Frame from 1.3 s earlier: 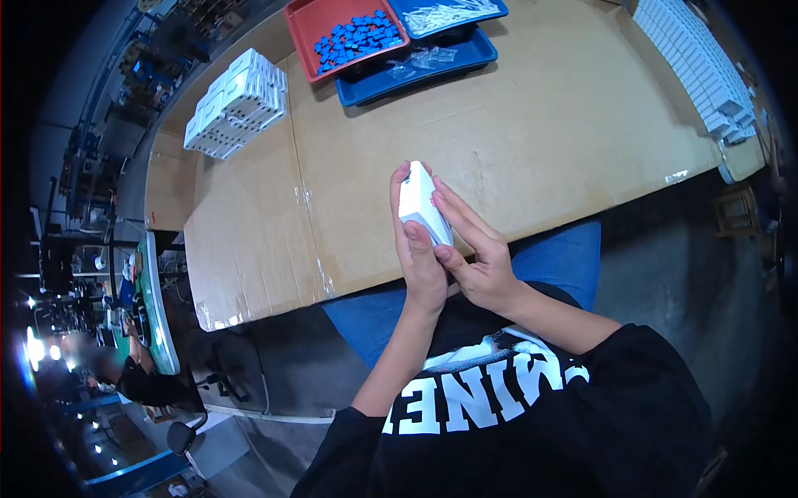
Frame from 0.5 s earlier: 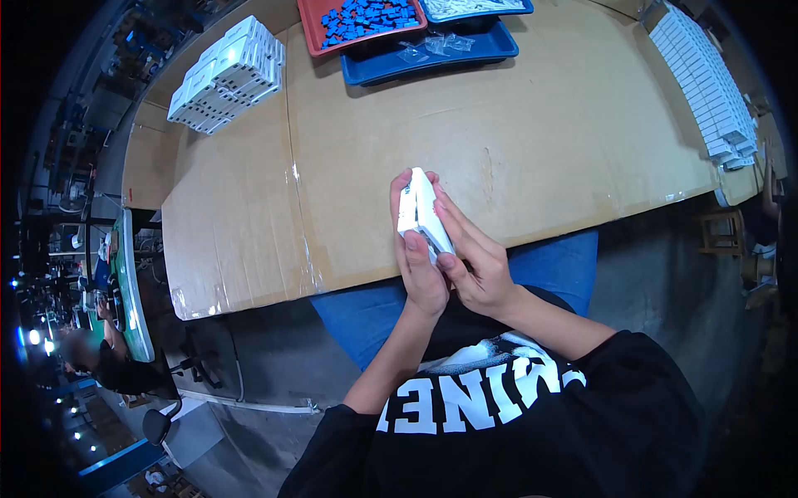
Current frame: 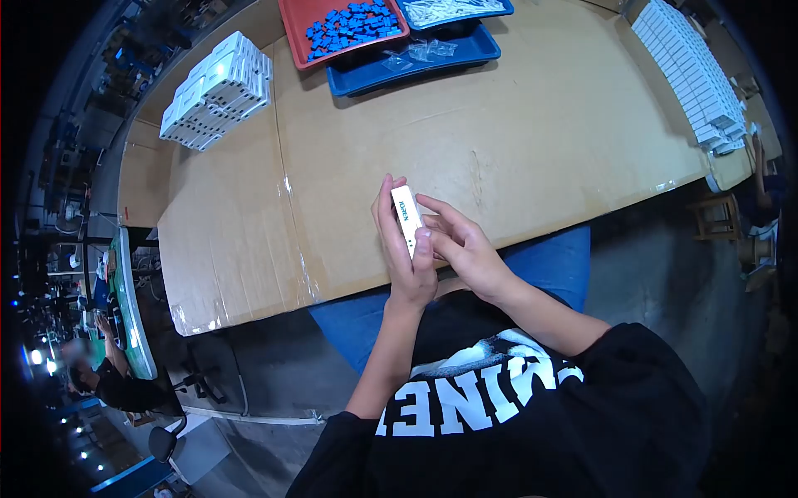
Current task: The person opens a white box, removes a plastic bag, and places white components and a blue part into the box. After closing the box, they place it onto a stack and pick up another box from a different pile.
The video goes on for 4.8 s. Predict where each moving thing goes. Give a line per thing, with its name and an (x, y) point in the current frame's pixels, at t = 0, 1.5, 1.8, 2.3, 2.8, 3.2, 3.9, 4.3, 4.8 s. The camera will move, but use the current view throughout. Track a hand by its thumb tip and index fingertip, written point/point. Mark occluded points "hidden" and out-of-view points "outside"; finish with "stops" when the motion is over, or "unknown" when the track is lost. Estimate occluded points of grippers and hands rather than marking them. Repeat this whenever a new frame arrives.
white plastic box base: (407, 219) (430, 253) (435, 251) (437, 221) (391, 199) (371, 128) stops
white square box lid: (416, 217) (445, 250) (451, 250) (460, 215) (465, 177) (444, 121) stops
small clear plastic bag: hidden hidden hidden hidden hidden hidden (393, 56) (397, 47) (427, 105)
left hand: (430, 234)/(384, 178) (398, 214)/(444, 207) (406, 215)/(451, 211) (411, 187)/(452, 190) (366, 211)/(367, 186) (413, 216)/(407, 184) (402, 177)/(399, 163) (399, 177)/(397, 159) (405, 89)/(420, 98)
right hand: (421, 232)/(416, 202) (437, 285)/(416, 220) (439, 283)/(422, 224) (444, 247)/(439, 188) (470, 222)/(488, 202) (459, 194)/(463, 175) (384, 67)/(410, 54) (413, 51)/(413, 48) (443, 102)/(431, 76)

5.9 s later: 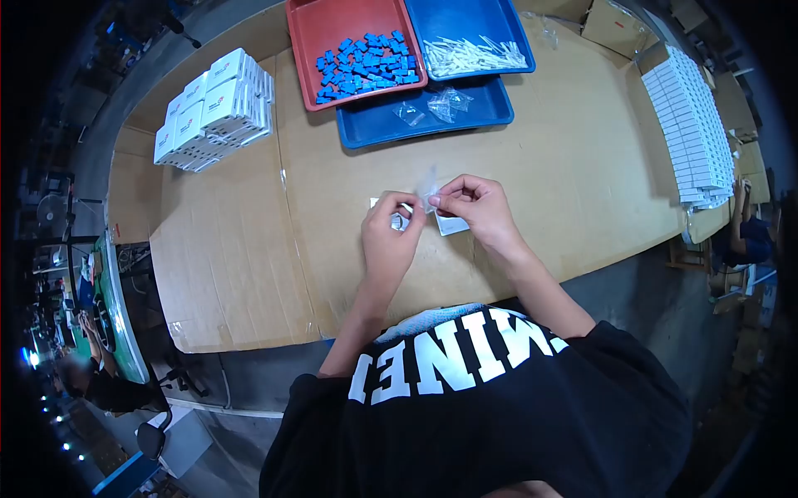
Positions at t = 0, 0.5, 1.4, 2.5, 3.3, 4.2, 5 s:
small clear plastic bag: (425, 197) (421, 216) (420, 230) (424, 260) (416, 265) (410, 261) (410, 260)
left hand: (429, 211)/(420, 207) (408, 200)/(418, 209) (437, 248)/(428, 206) (419, 225)/(443, 230) (400, 232)/(432, 245) (394, 235)/(431, 244) (393, 234)/(432, 245)
right hand: (437, 198)/(438, 197) (440, 213)/(426, 201) (434, 218)/(424, 212) (426, 237)/(420, 256) (422, 240)/(435, 253) (496, 50)/(491, 49) (504, 18)/(503, 16)

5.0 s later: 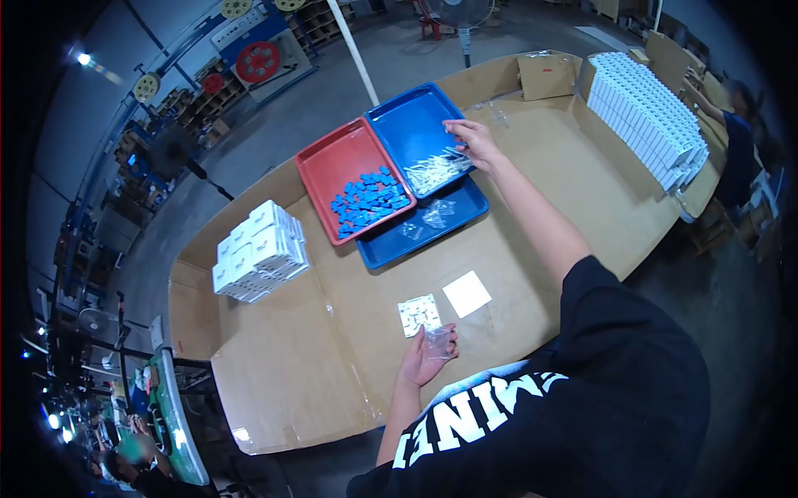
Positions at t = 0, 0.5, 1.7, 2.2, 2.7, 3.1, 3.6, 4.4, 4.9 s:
small clear plastic bag: (438, 342) (444, 326) (446, 326) (449, 328) (449, 334) (450, 334) (450, 334) (438, 327) (430, 332)
small white plastic piece: (451, 132) (468, 237) hidden hidden hidden hidden hidden hidden hidden
small white plastic piece: hidden hidden hidden hidden hidden (451, 146) (462, 132) (441, 305) hidden
left hand: (420, 325)/(452, 326) (421, 316)/(450, 308) (426, 306)/(452, 305) (430, 312)/(461, 310) (433, 319)/(460, 316) (435, 320)/(462, 317) (435, 320)/(461, 315) (417, 310)/(448, 312) (416, 316)/(439, 314)
right hand: (447, 130)/(446, 128) (470, 238)/(468, 233) (431, 313)/(452, 324) (443, 234)/(446, 243) (448, 161)/(454, 155) (452, 146)/(453, 144) (474, 136)/(463, 134) (449, 303)/(446, 301) (429, 317)/(427, 323)

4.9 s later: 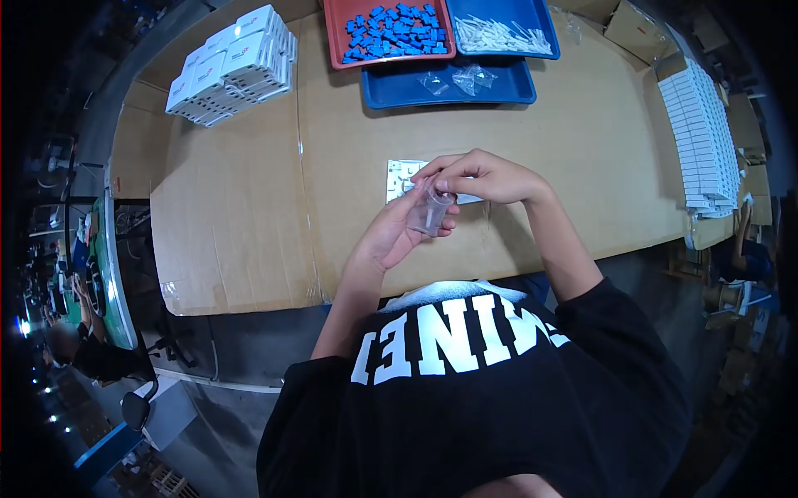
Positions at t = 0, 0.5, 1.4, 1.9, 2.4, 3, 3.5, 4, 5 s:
small clear plastic bag: (429, 210) (430, 209) (432, 224) (435, 223) (436, 224) (436, 222) (447, 220) (444, 219) (437, 218)
small white plastic piece: hidden hidden hidden hidden (515, 25) (458, 169) (452, 197) hidden hidden
left hand: (417, 184)/(445, 191) (417, 176)/(448, 184) (415, 196)/(451, 209) (422, 194)/(456, 209) (422, 193)/(458, 205) (419, 195)/(454, 202) (438, 194)/(464, 206) (433, 187)/(461, 194) (418, 186)/(458, 201)
right hand: (440, 192)/(431, 198) (429, 190)/(432, 201) (510, 57)/(504, 54) (530, 42)/(523, 38) (515, 29)/(514, 29) (466, 170)/(463, 166) (461, 204)/(457, 203) (440, 204)/(447, 223) (496, 47)/(497, 44)

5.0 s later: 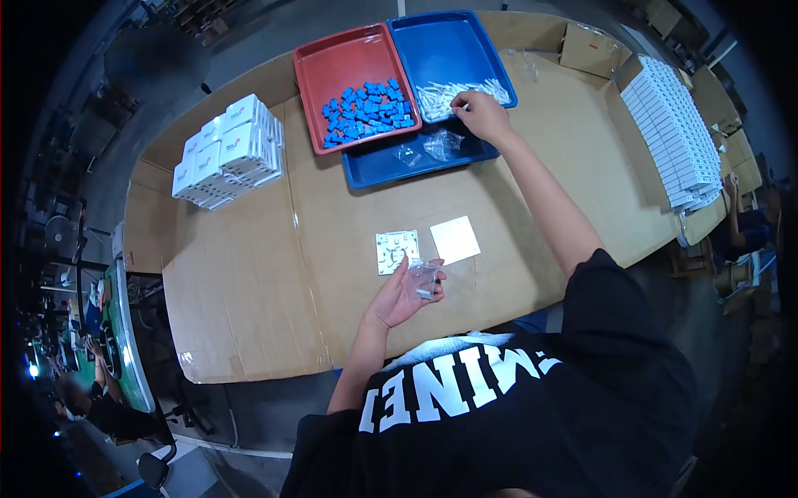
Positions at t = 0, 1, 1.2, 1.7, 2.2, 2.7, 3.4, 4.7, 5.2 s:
small clear plastic bag: (424, 281) (427, 280) (422, 277) (421, 260) (418, 269) (422, 269) (446, 286) (395, 259) (415, 269)
small white plastic piece: (464, 108) (469, 67) (450, 120) (429, 235) (413, 248) hidden hidden hidden hidden
thin white plastic stick: hidden hidden hidden hidden hidden hidden hidden (431, 201) (408, 253)
left hand: (403, 255)/(441, 263) (410, 259)/(442, 262) (401, 258)/(434, 256) (400, 238)/(436, 238) (402, 246)/(434, 245) (408, 248)/(438, 250) (439, 267)/(464, 272) (369, 245)/(401, 236) (398, 252)/(425, 249)
right hand: (455, 110)/(456, 106) (478, 69)/(470, 73) (460, 122)/(456, 122) (440, 232)/(436, 228) (425, 247)/(425, 254) (418, 252)/(433, 271) (446, 102)/(446, 99) (451, 204)/(448, 201) (418, 253)/(414, 250)

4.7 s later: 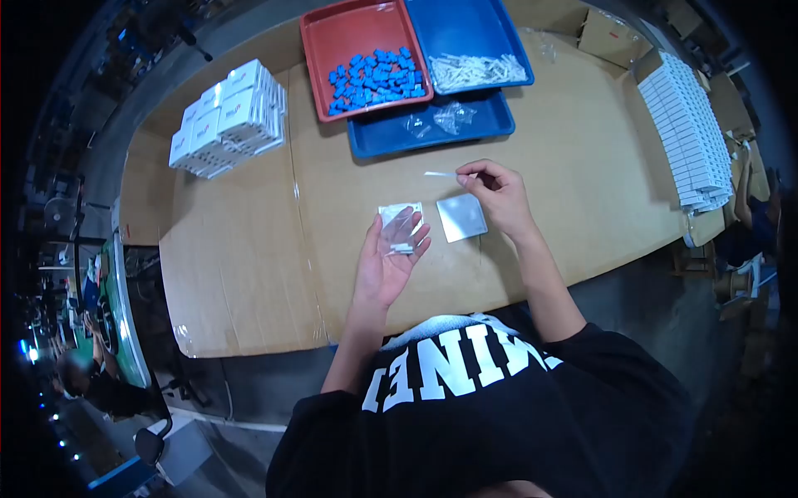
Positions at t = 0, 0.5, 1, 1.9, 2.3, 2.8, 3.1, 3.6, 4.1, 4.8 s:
small clear plastic bag: (399, 233) (419, 244) (415, 244) (419, 232) (421, 232) (419, 226) (422, 231) stops
thin white plastic stick: (440, 174) (414, 228) hidden hidden hidden hidden hidden hidden hidden hidden
left hand: (372, 217)/(407, 209) (403, 225)/(431, 224) (400, 225)/(431, 222) (404, 226)/(407, 219) (404, 228)/(410, 220) (400, 227)/(404, 220) (401, 227)/(409, 221) (412, 230)/(414, 221) (404, 225)/(410, 219) (394, 221)/(407, 219)
right hand: (461, 178)/(459, 175) (425, 228)/(420, 225) (427, 251)/(425, 248) (433, 225)/(428, 218) (435, 220)/(430, 214) (434, 215)/(429, 210) (434, 212)/(429, 209) (426, 228)/(422, 222) (426, 220)/(423, 213) (428, 218)/(424, 215)

